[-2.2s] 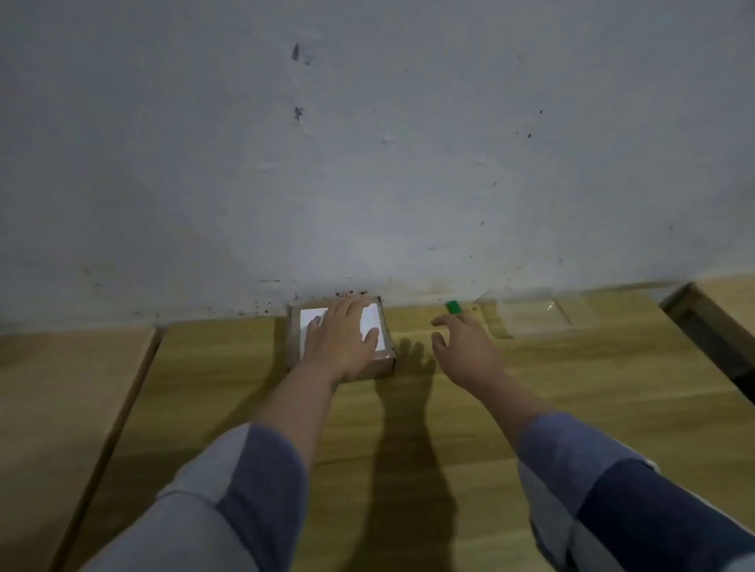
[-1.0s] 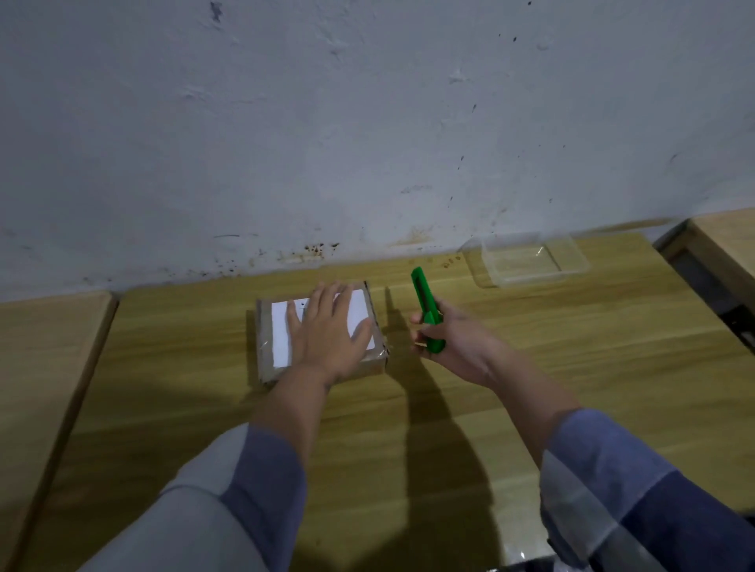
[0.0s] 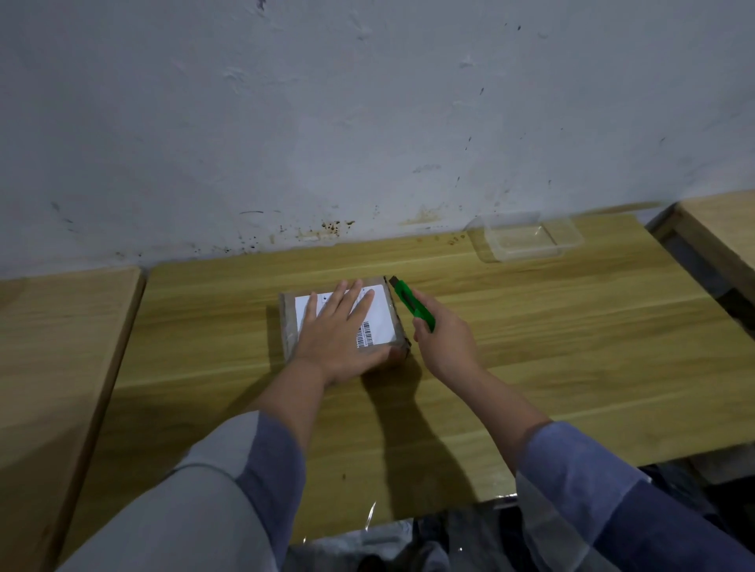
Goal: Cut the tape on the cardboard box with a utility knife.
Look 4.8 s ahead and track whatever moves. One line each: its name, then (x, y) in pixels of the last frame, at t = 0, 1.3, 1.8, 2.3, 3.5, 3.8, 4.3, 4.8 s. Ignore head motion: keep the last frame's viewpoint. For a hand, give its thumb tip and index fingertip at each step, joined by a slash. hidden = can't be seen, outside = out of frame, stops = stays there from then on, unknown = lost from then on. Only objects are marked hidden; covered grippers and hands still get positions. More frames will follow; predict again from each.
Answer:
cardboard box with white label: (343, 321) (341, 324) (343, 325) (343, 325) (353, 312) (360, 311) (356, 318) (356, 317)
green utility knife: (416, 308) (404, 310) (418, 339) (432, 366) (416, 262) (428, 293) (429, 320) (426, 320)
left hand: (393, 345)/(371, 285) (377, 322)/(368, 284) (378, 324)/(368, 286) (378, 326)/(369, 287) (396, 313)/(349, 270) (384, 319)/(365, 275) (402, 352)/(375, 291) (398, 375)/(376, 294)
right hand: (418, 316)/(415, 284) (407, 318)/(399, 287) (423, 348)/(409, 313) (437, 376)/(422, 337) (397, 274)/(408, 272) (437, 300)/(426, 301) (440, 325)/(434, 303) (436, 321)/(433, 300)

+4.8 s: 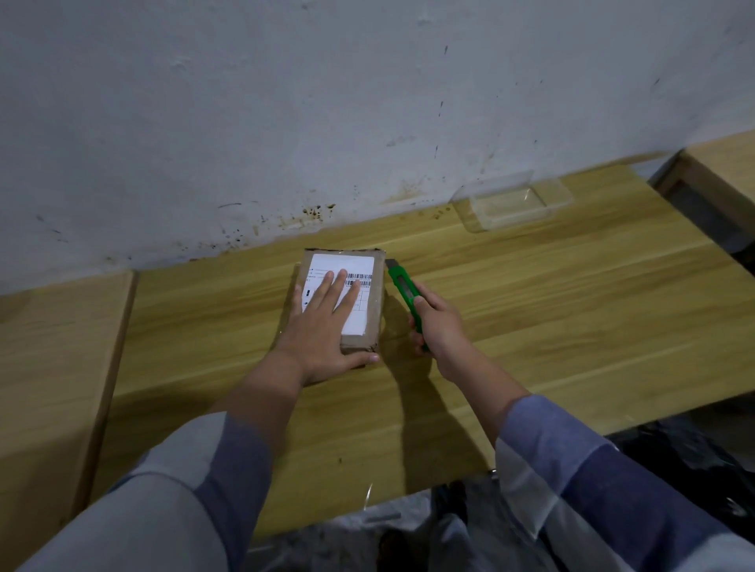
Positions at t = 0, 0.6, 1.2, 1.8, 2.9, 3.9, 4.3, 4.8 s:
green utility knife: (409, 297) (411, 314) (418, 353) (445, 337) (411, 300) (410, 300) (410, 313) (411, 328)
left hand: (382, 355)/(357, 276) (385, 355)/(356, 278) (389, 353)/(354, 278) (384, 281)/(352, 251) (379, 281)/(352, 250) (365, 275)/(352, 250) stops
right hand: (419, 298)/(416, 277) (425, 315)/(415, 293) (433, 353)/(421, 329) (443, 330)/(439, 318) (416, 302)/(412, 278) (416, 299)/(408, 275) (415, 314)/(407, 289) (417, 331)/(410, 303)

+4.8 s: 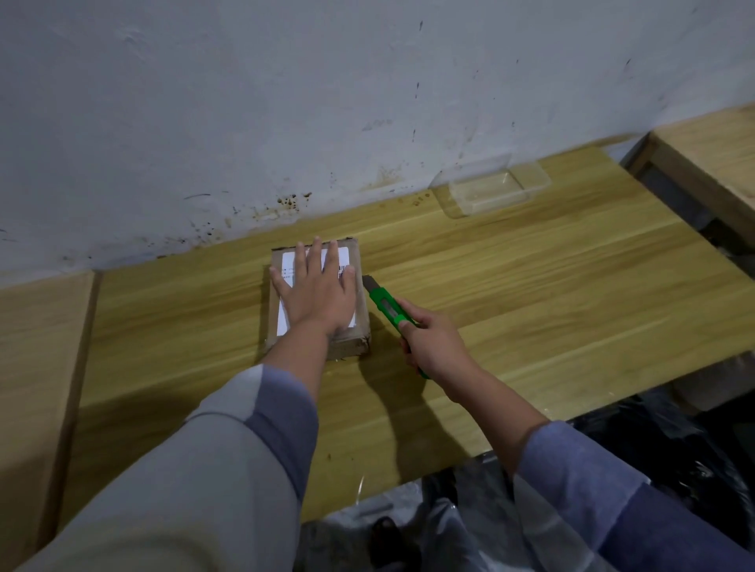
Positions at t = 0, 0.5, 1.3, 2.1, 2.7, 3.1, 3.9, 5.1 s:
green utility knife: (395, 316) (401, 336) (414, 358) (394, 336) (416, 347) (405, 318) (323, 318) (363, 312)
left hand: (346, 264)/(331, 239) (353, 264)/(332, 238) (365, 277)/(329, 237) (364, 268)/(329, 238) (342, 300)/(328, 263) (315, 343)/(288, 285) (318, 340)/(293, 281) (357, 334)/(316, 263)
right hand: (402, 319)/(394, 291) (410, 342)/(402, 312) (424, 359)/(412, 328) (403, 343)/(386, 313) (417, 336)/(410, 332) (410, 317)/(407, 314) (353, 319)/(339, 314) (390, 307)/(372, 297)

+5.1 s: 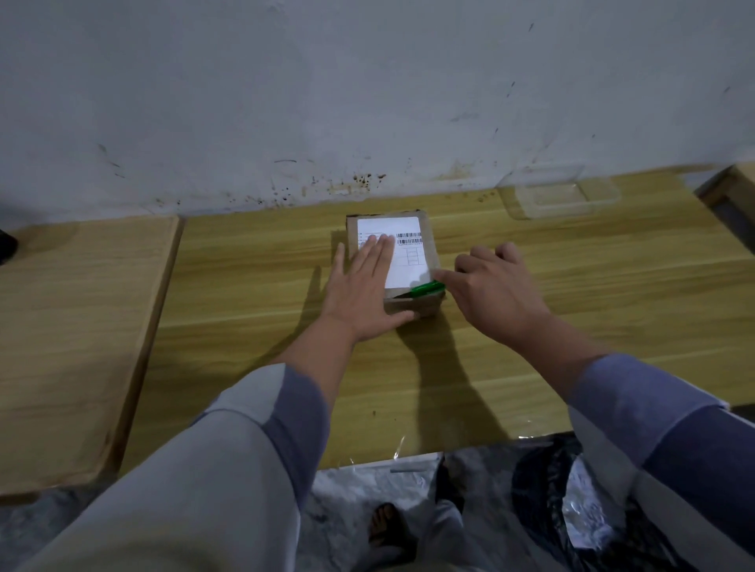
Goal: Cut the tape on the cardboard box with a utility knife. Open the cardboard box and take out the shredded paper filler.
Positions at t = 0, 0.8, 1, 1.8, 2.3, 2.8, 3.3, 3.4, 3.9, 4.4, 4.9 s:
cardboard box with white label: (394, 262) (392, 261) (391, 262) (390, 261) (387, 265) (397, 269) (400, 269) (400, 270) (403, 270) (405, 267) (411, 272)
green utility knife: (429, 288) (521, 289) (513, 286) (477, 220) (486, 231) stops
left hand: (418, 309)/(390, 237) (425, 283)/(401, 244) (431, 259)/(399, 227) (449, 266)/(398, 219) (422, 294)/(414, 235) (370, 297)/(346, 263) (370, 297)/(355, 276) (369, 296)/(355, 275) (371, 298)/(353, 275) (375, 298)/(343, 263) (359, 259)/(339, 231)
right hand: (456, 287)/(440, 275) (534, 296)/(517, 270) (522, 283)/(514, 262) (467, 219)/(473, 205) (445, 241)/(446, 233) (428, 308)/(432, 272) (438, 285)/(435, 271) (437, 286)/(434, 271) (398, 300)/(387, 282) (401, 284)/(391, 264) (468, 263)/(468, 234)

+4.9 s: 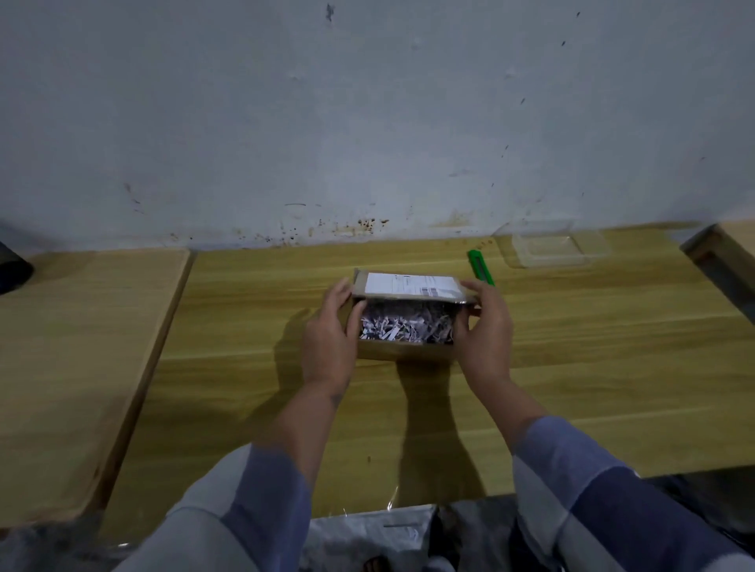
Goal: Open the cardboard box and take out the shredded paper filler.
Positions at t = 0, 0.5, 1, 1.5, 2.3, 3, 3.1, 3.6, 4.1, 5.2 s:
cardboard box with white label: (409, 316) (409, 284) (396, 284) stops
shredded white paper filler: (407, 327) (407, 327) (407, 327) (407, 327) (399, 314) (402, 289) (403, 281) (507, 277) (565, 355) (605, 350)
left hand: (360, 302)/(343, 275) (369, 234)/(354, 195) (344, 228)/(320, 191) (388, 258)/(393, 230) (391, 340)/(381, 282) (402, 319)/(394, 267) (404, 310)/(393, 258) (500, 304)/(506, 250) (562, 381)/(557, 323) (564, 350)/(543, 329)
right hand: (465, 310)/(464, 282) (470, 237)/(473, 198) (449, 220)/(459, 188) (439, 252)/(435, 217) (417, 323)/(398, 275) (414, 296)/(397, 260) (417, 291)/(397, 249) (527, 296)/(512, 241) (579, 372)/(566, 328) (635, 336)/(624, 343)

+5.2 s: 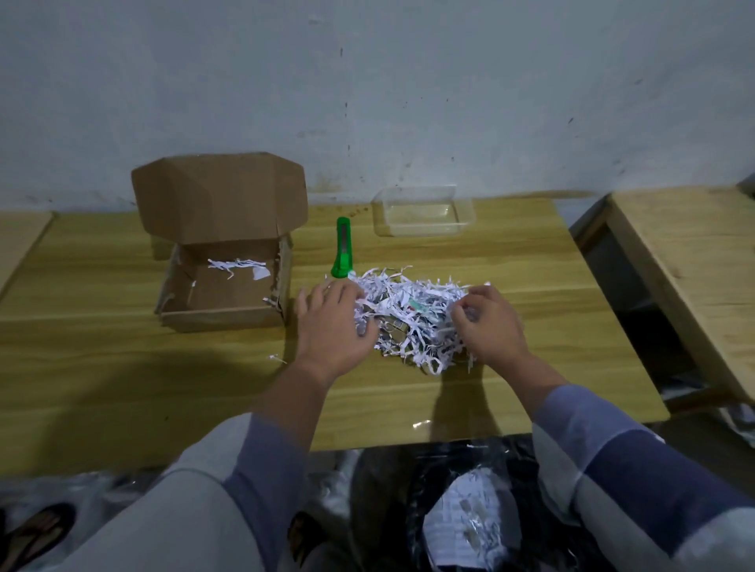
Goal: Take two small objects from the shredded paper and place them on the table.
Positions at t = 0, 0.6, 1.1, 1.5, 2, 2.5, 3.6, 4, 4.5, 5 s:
shredded white paper filler: (412, 318) (398, 323) (394, 327) (407, 322) (407, 322) (407, 322) (385, 324) (386, 326) (391, 331) (385, 334)
small teal item on cardboard backing: (418, 307) (418, 307) (397, 286) (408, 234) (474, 250) (517, 272) (516, 284) stops
small teal item on cardboard backing: hidden hidden hidden hidden hidden hidden hidden hidden (387, 253) (379, 271)
left hand: (370, 318)/(363, 297) (378, 324)/(383, 306) (366, 327)/(372, 302) (407, 273)/(374, 255) (437, 298)/(420, 273) (422, 323)/(418, 296) (355, 338)/(335, 289) (352, 344)/(332, 297) (373, 317)/(355, 281) (392, 301)/(371, 274)
right hand: (450, 305)/(449, 312) (412, 305)/(409, 295) (395, 302)/(399, 279) (402, 227)/(409, 228) (456, 255)/(474, 233) (498, 280)/(521, 277) (372, 304)/(371, 299) (366, 341)/(378, 308) (385, 273)/(399, 234) (396, 274)/(386, 283)

